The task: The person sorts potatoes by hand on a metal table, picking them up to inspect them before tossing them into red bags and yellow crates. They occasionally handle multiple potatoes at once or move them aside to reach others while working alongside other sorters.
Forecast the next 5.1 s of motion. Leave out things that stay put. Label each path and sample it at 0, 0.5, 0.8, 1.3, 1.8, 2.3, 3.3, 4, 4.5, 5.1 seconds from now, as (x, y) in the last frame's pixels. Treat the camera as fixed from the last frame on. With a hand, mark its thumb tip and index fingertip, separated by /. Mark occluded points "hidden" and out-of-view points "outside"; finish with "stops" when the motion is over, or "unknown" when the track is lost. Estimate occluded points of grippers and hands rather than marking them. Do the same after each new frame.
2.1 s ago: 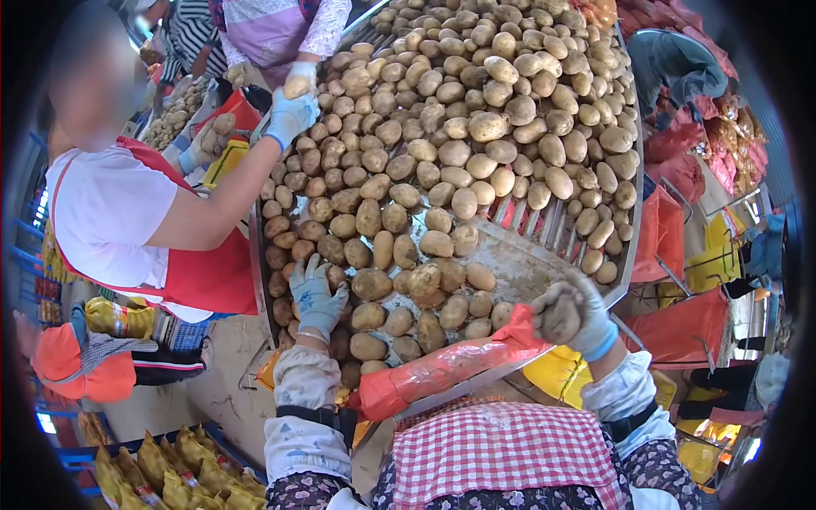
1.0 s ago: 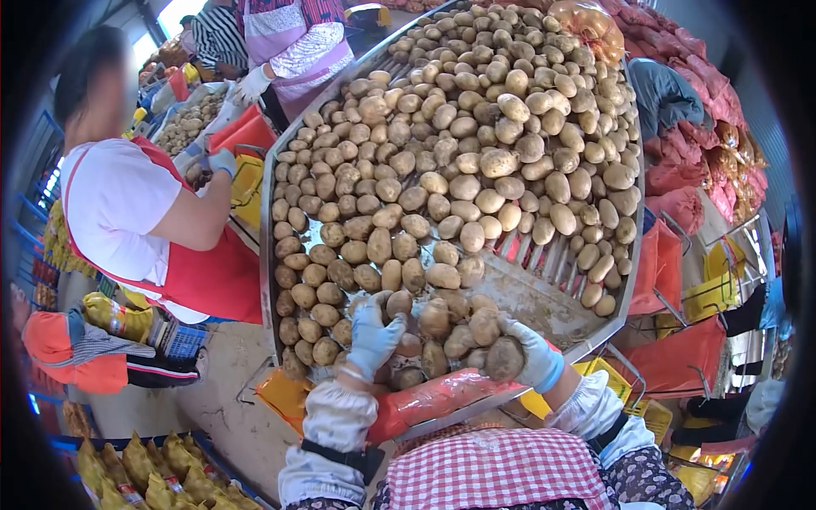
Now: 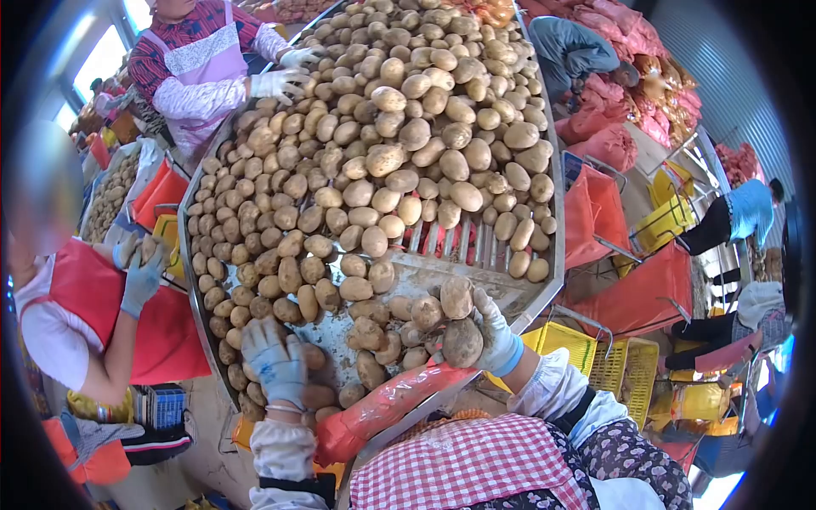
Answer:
handful of dirty potatoes: (460, 331) (558, 318) (573, 347) (603, 166) hidden hidden hidden hidden hidden hidden
small brown potato: hidden hidden hidden hidden hidden hidden hidden hidden (337, 311) (379, 271)
left hand: (304, 340)/(281, 316) (341, 324)/(331, 300) (381, 349)/(365, 316) (334, 377)/(303, 354) (313, 391)/(287, 366) (298, 398)/(274, 373) (221, 414)/(210, 401) (283, 414)/(259, 384) (294, 356)/(281, 335) (282, 282)/(269, 267)
right hand: (480, 287)/(433, 288) (587, 295)/(551, 289) (590, 317)/(579, 328) (607, 148)/(605, 145) (407, 229)/(407, 189) (354, 370)/(342, 331) (366, 370)/(357, 335) (329, 322)/(311, 305) (323, 304)/(329, 300) (358, 265)/(369, 258)

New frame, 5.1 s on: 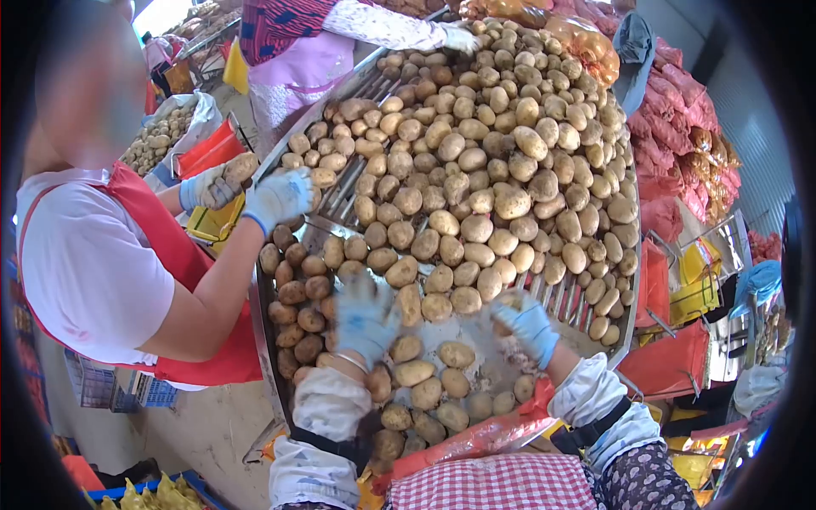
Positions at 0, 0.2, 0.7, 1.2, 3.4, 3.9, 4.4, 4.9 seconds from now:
small brown potato: (505, 319) (524, 259) (508, 260) (491, 261) (710, 229) hidden hidden hidden
left hand: (395, 309)/(380, 288) (425, 349)/(420, 332) (416, 285)/(404, 250) (398, 301)/(393, 279) (399, 228)/(406, 217) (493, 348)/(489, 306) (457, 338)/(447, 300) (402, 392)/(381, 360)
right hand: (490, 310)/(491, 302) (513, 274)/(520, 254) (493, 278)/(490, 259) (493, 269)/(493, 251) (711, 222)/(708, 223) (544, 270)/(557, 243) (574, 260)/(590, 241) (576, 294)/(591, 275)

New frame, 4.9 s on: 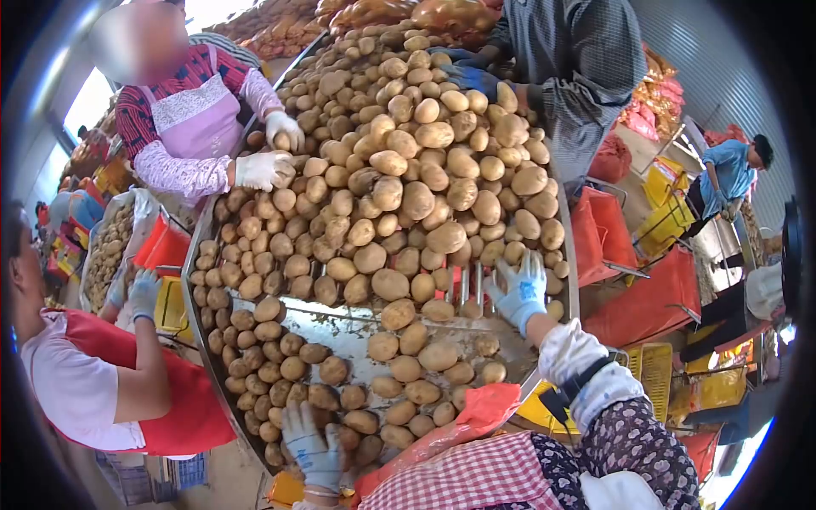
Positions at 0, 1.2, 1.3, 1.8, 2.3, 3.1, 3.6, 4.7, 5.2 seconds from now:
handful of small potatoes: hidden hidden hidden hidden hidden (485, 345) (519, 306) (637, 230) hidden
dark round potato: hidden hidden hidden hidden hidden hidden (292, 324) (326, 370) (546, 361)
left hand: (332, 426)/(304, 403) (402, 394)/(385, 362) (394, 386)/(374, 353) (378, 416)/(361, 391) (436, 405)/(435, 376) (298, 322)/(283, 304) (273, 327)/(279, 316) (338, 383)/(323, 349) (529, 379)/(524, 331)
right hand: (490, 287)/(503, 260) (473, 303)/(477, 277) (470, 313)/(476, 287) (462, 339)/(480, 315) (454, 372)/(463, 350) (478, 340)/(456, 329) (544, 285)/(510, 276) (622, 252)/(608, 255) (565, 336)/(538, 342)

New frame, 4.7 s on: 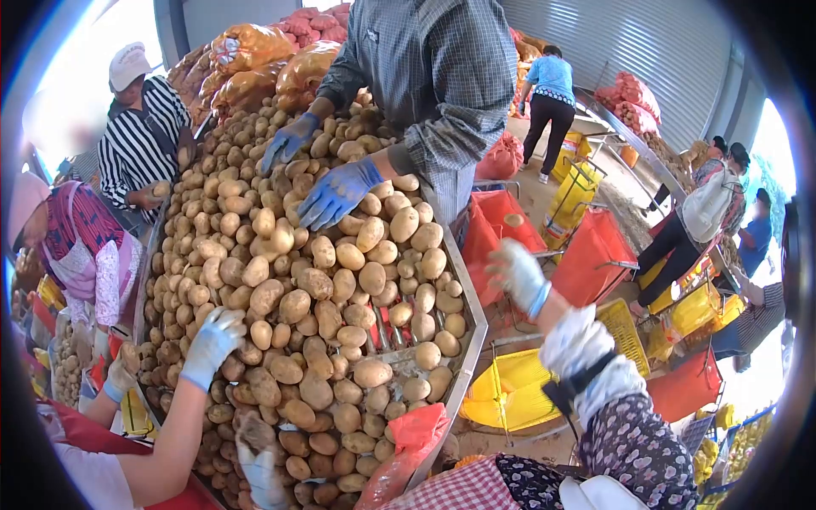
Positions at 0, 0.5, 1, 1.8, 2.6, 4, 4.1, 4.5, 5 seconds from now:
dark round potato: (256, 433) (452, 376) (534, 197) hidden hidden hidden hidden hidden hidden
left hand: (269, 443)/(249, 417) (438, 397)/(415, 356) (249, 398)/(218, 368) (317, 496)/(287, 480) (269, 427)/(248, 419) (263, 411)/(239, 388) (268, 418)/(250, 400) (232, 445)/(243, 432) (239, 458)/(253, 442)
right hand: (502, 247)/(490, 255) (465, 347)/(436, 361) (557, 203)/(530, 215) (403, 209)/(388, 201) (286, 349)/(278, 332) (292, 385)/(297, 360) (285, 381)/(290, 355) (296, 385)/(294, 356) (301, 388)/(294, 362)

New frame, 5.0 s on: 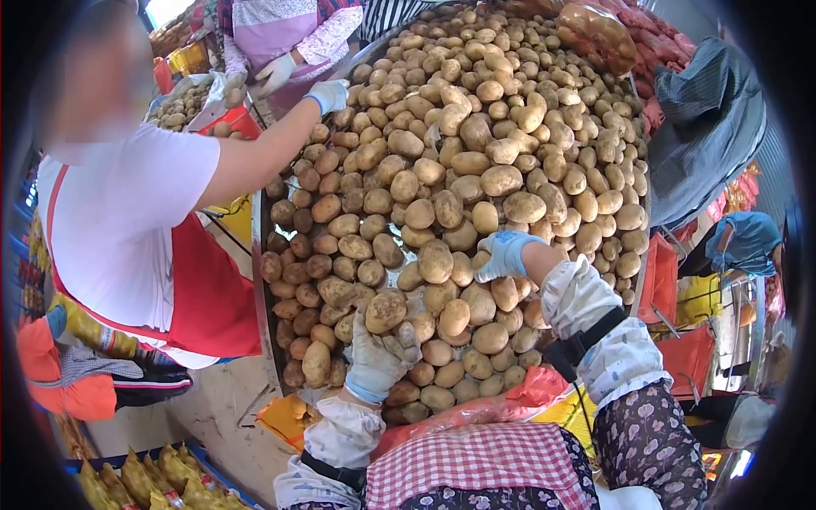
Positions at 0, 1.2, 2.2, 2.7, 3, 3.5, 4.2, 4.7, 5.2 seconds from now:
handful of brown potatoes: hidden (555, 323) (691, 288) hidden hidden hidden hidden hidden hidden
rough brown potato: hidden hidden hidden (364, 304) (463, 344) (498, 362) (537, 334) (561, 332) hidden
left hand: (357, 307)/(397, 302) (445, 383)/(449, 343) (396, 379)/(391, 352) (379, 317)/(351, 281) (474, 361)/(444, 317) (509, 378)/(486, 339) (431, 367)/(411, 330) (428, 366)/(404, 333) (377, 357)/(353, 340)
right hand: (481, 281)/(481, 252) (575, 285)/(538, 281) (703, 285)/(694, 279) (615, 326)/(593, 316) (497, 383)/(489, 317) (520, 332)/(488, 339) (544, 310)/(517, 323) (555, 332)/(546, 315) (476, 332)/(474, 299)

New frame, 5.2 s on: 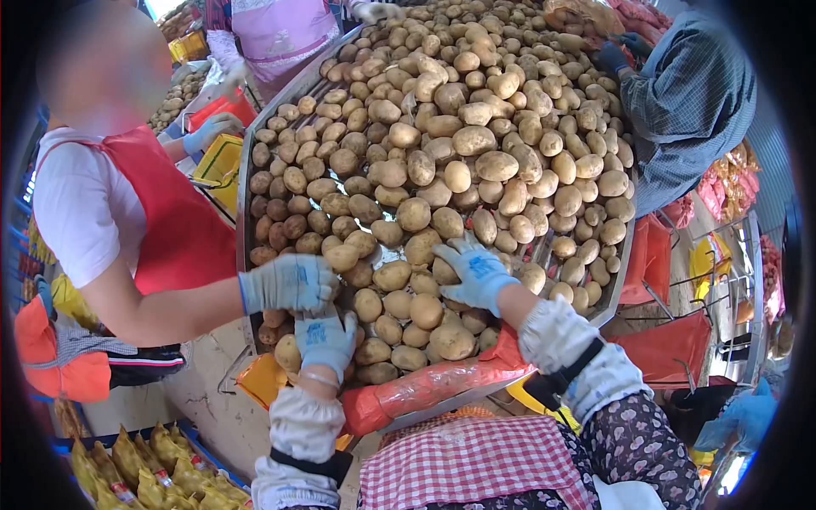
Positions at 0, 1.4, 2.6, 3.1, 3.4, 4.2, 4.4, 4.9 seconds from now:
large round potato: (453, 342) (447, 309) (383, 330) (430, 331) (465, 313) (504, 309) (570, 336) hidden
left hand: (347, 311)/(325, 295) (425, 292)/(432, 271) (205, 404)/(195, 393) (397, 294)/(419, 294) (447, 293)/(440, 267) (407, 295)/(409, 276) (386, 327)/(377, 290) (466, 279)/(457, 244)
right hand: (446, 287)/(444, 253) (461, 293)/(430, 300) (395, 350)/(366, 308) (442, 300)/(407, 307) (494, 288)/(448, 297) (536, 283)/(493, 284) (604, 318)/(568, 306) (547, 284)/(556, 252)

